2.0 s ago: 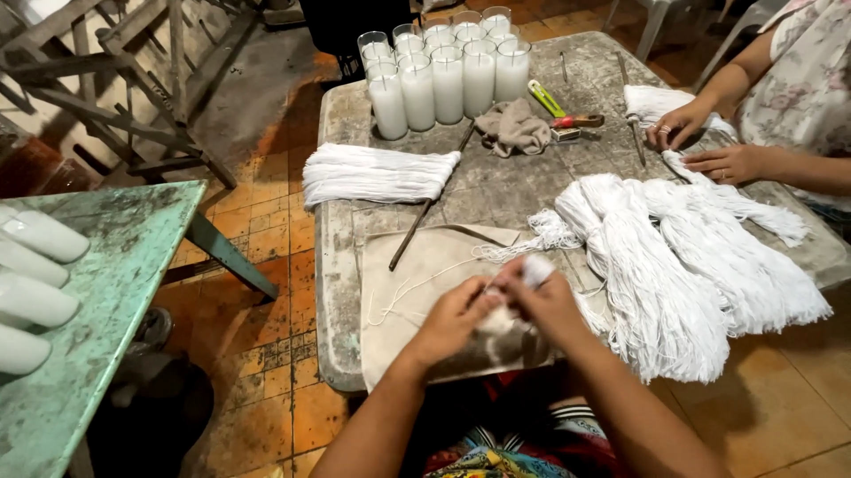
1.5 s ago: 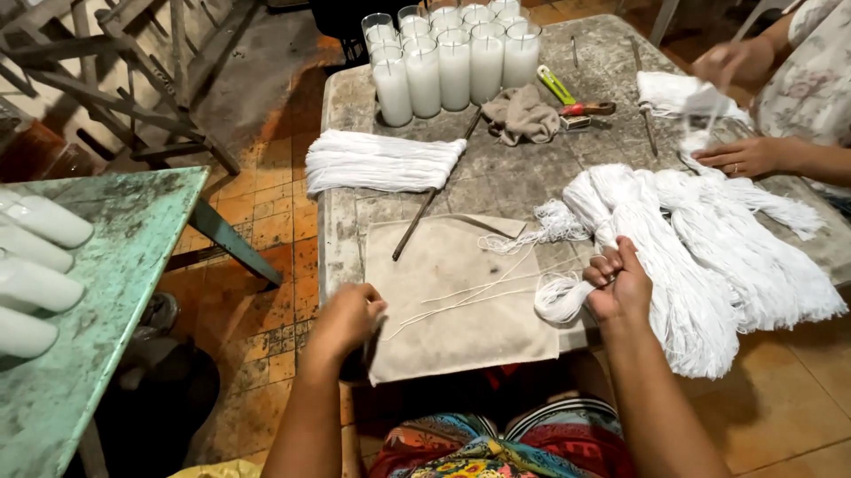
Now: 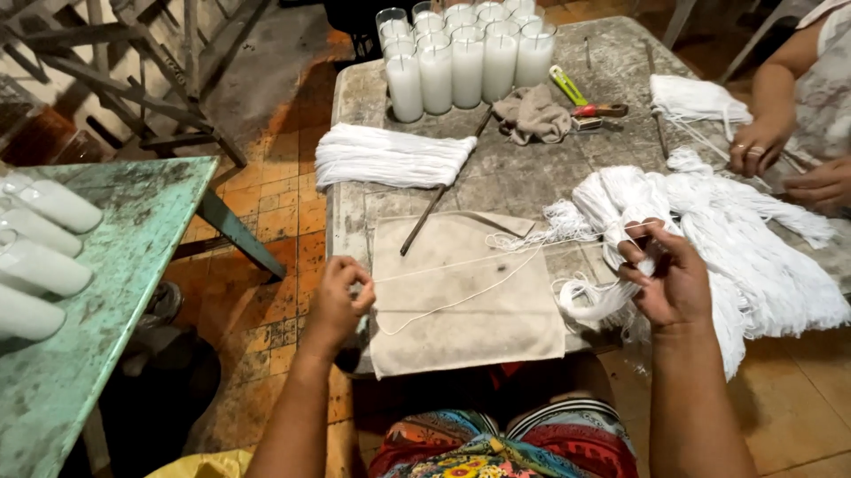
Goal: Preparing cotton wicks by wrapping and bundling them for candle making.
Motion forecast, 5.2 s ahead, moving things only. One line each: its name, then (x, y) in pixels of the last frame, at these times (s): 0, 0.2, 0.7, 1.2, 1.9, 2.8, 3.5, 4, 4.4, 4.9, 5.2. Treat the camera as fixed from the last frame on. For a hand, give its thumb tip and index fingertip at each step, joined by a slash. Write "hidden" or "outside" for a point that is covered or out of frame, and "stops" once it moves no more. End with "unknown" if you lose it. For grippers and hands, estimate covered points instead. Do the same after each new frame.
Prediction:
bundle of looped white wicks: (605, 297) (608, 299) (569, 284) (551, 306) (571, 275) (559, 299) (606, 229) (570, 239) (566, 242) (549, 224) (523, 205)
single white wick strand: (472, 272) (481, 271) (415, 289) (418, 288) (417, 298) (431, 295) hidden hidden hidden hidden hidden
single white wick strand: hidden hidden hidden hidden hidden hidden (503, 273) (436, 232) (279, 240) (320, 251) (342, 258)
left hand: (371, 287)/(368, 288) (362, 272)/(354, 274) (518, 281)/(519, 264) (530, 312)/(530, 301) (512, 270)/(508, 267) (532, 277)/(534, 270) (479, 293)/(474, 293) (331, 241)/(350, 246) (137, 253)/(145, 249) (258, 259)/(267, 257) (334, 261)/(347, 260)
right hand: (653, 233)/(651, 228) (624, 238)/(629, 236) (512, 280)/(516, 274) (504, 294)/(491, 299) (520, 266)/(526, 260) (502, 343)/(502, 326) (564, 237)/(577, 191) (521, 269)/(572, 206) (522, 270)/(565, 212) (522, 230)/(517, 206) (513, 218)/(505, 180)

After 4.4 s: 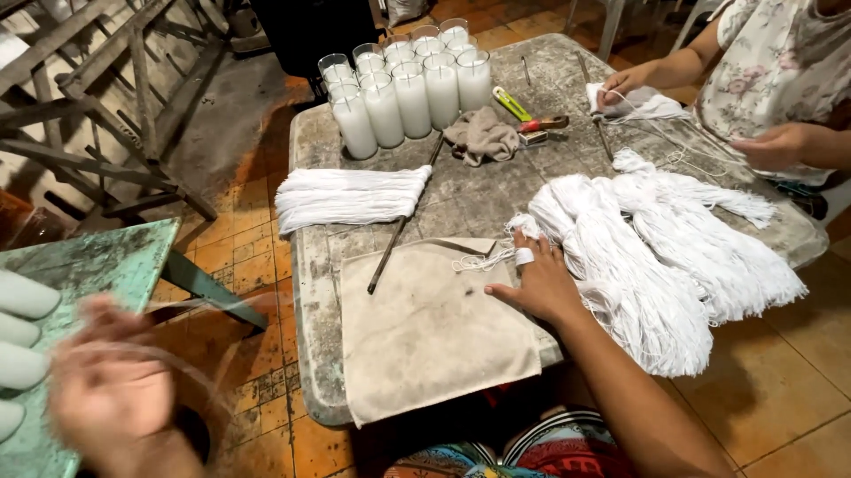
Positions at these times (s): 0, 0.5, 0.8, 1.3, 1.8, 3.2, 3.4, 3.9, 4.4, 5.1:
bundle of looped white wicks: (524, 256) (504, 242) (477, 227) (452, 282) (488, 323) (536, 319) (537, 320) (537, 323) (560, 318) (499, 323)
single white wick strand: (226, 303) (271, 307) (296, 310) (367, 306) (425, 303) (443, 306) (451, 300) (461, 302) (445, 286) (393, 324)
left hand: (68, 344)/(76, 339) (205, 327)/(214, 323) (288, 315)/(302, 312) (419, 278)/(416, 275) (401, 308)/(402, 303) (358, 329)/(356, 327) (381, 358)/(383, 355) (379, 324)/(373, 324) (339, 317)/(334, 318) (454, 316)/(466, 298)
right hand: (485, 290)/(519, 228) (478, 252)/(471, 229) (468, 241)/(457, 204) (420, 291)/(411, 272) (459, 298)/(456, 297) (564, 250)/(557, 250) (564, 252)/(558, 251) (564, 254)/(558, 253) (595, 245)/(594, 242) (459, 331)/(468, 328)

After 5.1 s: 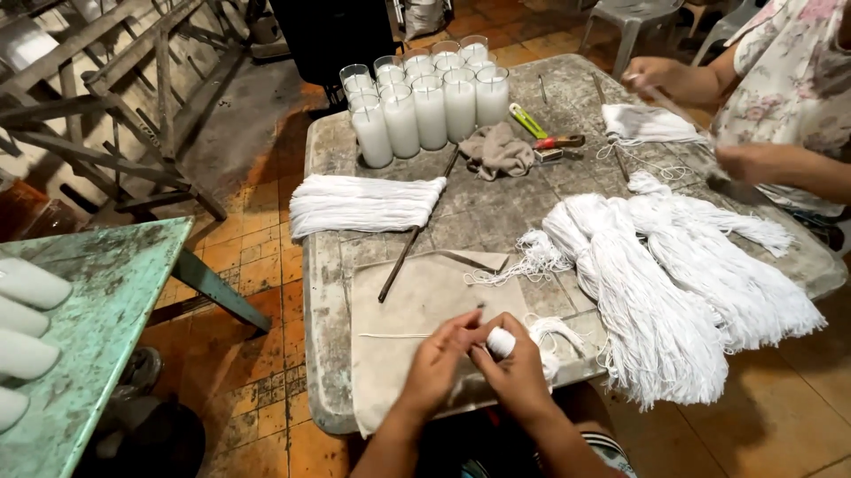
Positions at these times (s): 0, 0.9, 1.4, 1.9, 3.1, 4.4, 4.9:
bundle of looped white wicks: (512, 340) (515, 335) (524, 335) (531, 335) (550, 258) (529, 264) (526, 275)
single white wick strand: hidden hidden hidden hidden (482, 275) hidden (254, 354)
left hand: (468, 331)/(479, 313) (470, 336)/(469, 333) (478, 345)/(478, 342) (481, 342)/(478, 342) (476, 267)/(477, 262) unknown
right hand: (471, 347)/(480, 343) (472, 342)/(475, 341) (486, 335)/(483, 338) (495, 329)/(497, 332) (518, 268)/(524, 241) (485, 297)/(532, 239) (490, 286)/(489, 254)

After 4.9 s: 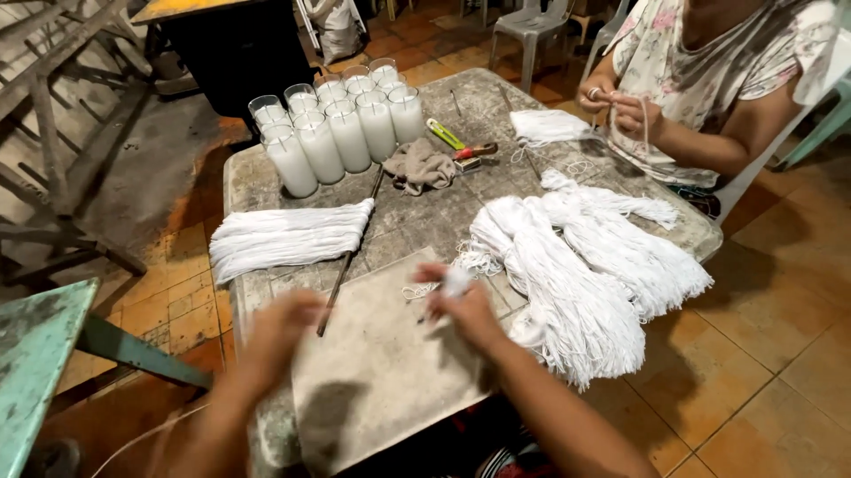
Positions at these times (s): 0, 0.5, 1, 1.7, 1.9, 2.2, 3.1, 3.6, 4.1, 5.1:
bundle of looped white wicks: (459, 281) (480, 339) (479, 340) (485, 323) (484, 325) (481, 324) (516, 334) (487, 337) stops
single white wick strand: (179, 418) (392, 319) (436, 324) (414, 323) (411, 326) (416, 323) (397, 320) (338, 364) (329, 362) (343, 381)
left hand: (302, 315)/(322, 313) (330, 327)/(328, 326) (392, 328)/(401, 333) (317, 348)/(317, 343) (334, 345)/(333, 340) (348, 355)/(347, 353) (279, 366)/(273, 357) (425, 349)/(430, 330) (423, 353)/(426, 350) (421, 340)/(423, 341)
right hand: (426, 298)/(421, 267) (460, 319)/(460, 317) (474, 274)/(477, 286) (516, 268)/(513, 261) (515, 269)/(512, 264) (514, 269)/(510, 263) (529, 277)/(530, 283) (422, 345)/(433, 341) (429, 344)/(433, 344) (429, 340)/(431, 336)

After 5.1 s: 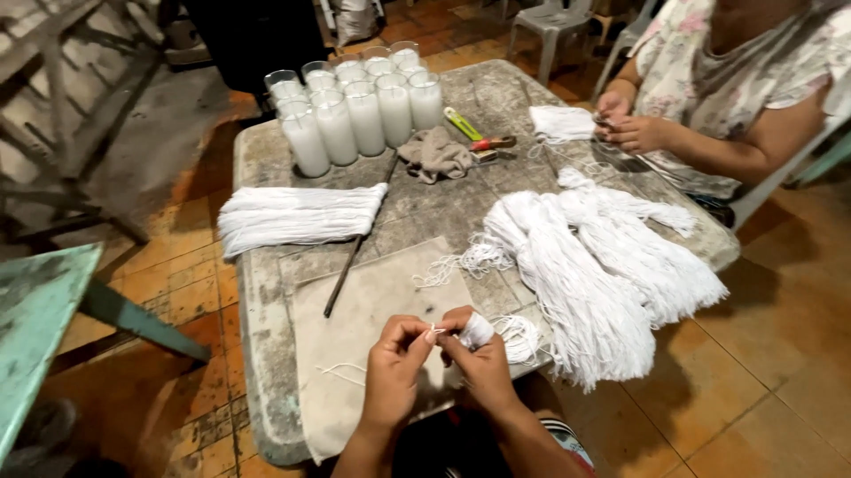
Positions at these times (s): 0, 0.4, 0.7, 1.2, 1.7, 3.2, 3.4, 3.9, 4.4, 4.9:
bundle of looped white wicks: (495, 335) (493, 330) (485, 350) (608, 279) (513, 296) (512, 299) (513, 301) (517, 300) (519, 304) (519, 296)
single white wick strand: hidden hidden hidden hidden hidden hidden (419, 280) (395, 278) (295, 254) (190, 229)
left hand: (430, 333)/(431, 334) (432, 337)/(433, 335) (437, 337)/(439, 336) (408, 288)/(406, 286) (414, 280)/(411, 279) (416, 284)/(413, 287) (405, 272)/(408, 273) (342, 243)/(339, 255) unknown
right hand: (438, 335)/(441, 330) (467, 313)/(462, 326) (423, 405)/(420, 304) (618, 241)/(666, 204) (435, 290)/(430, 263) (431, 283)/(433, 253) (427, 290)/(433, 254) (420, 294)/(435, 254) (423, 296)/(439, 255) (448, 272)/(447, 255)

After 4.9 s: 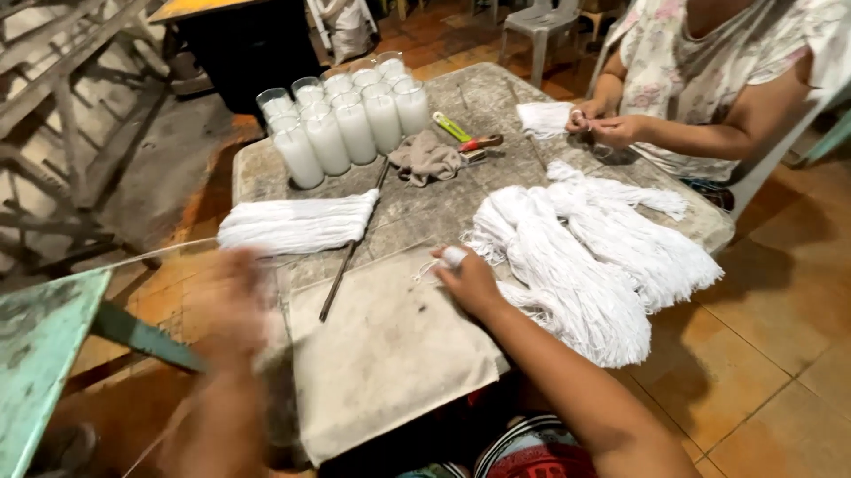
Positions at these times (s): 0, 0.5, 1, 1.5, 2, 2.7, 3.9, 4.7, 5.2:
bundle of looped white wicks: (505, 289) (460, 281) (472, 276) (469, 279) (476, 268) (478, 269) (466, 305) (470, 301) (412, 292)
single white wick strand: (186, 244) (426, 268) (392, 307) (382, 320) (378, 316) (371, 318) (305, 343) (384, 256) (296, 339)
left hand: (225, 265)/(259, 283) (429, 241)/(428, 242) (323, 307)/(319, 303) (308, 343)/(308, 339) (297, 347)/(297, 347) (300, 364)/(297, 364) (391, 256)/(399, 258) (385, 266)/(396, 259) (388, 267)/(392, 263)
right hand: (434, 271)/(433, 255) (433, 271)/(433, 269) (453, 245)/(452, 247) (452, 247)/(446, 243) (476, 229)/(473, 223) (478, 226)/(475, 218) (394, 267)/(382, 238) (388, 258)/(390, 230) (389, 266)/(382, 269)

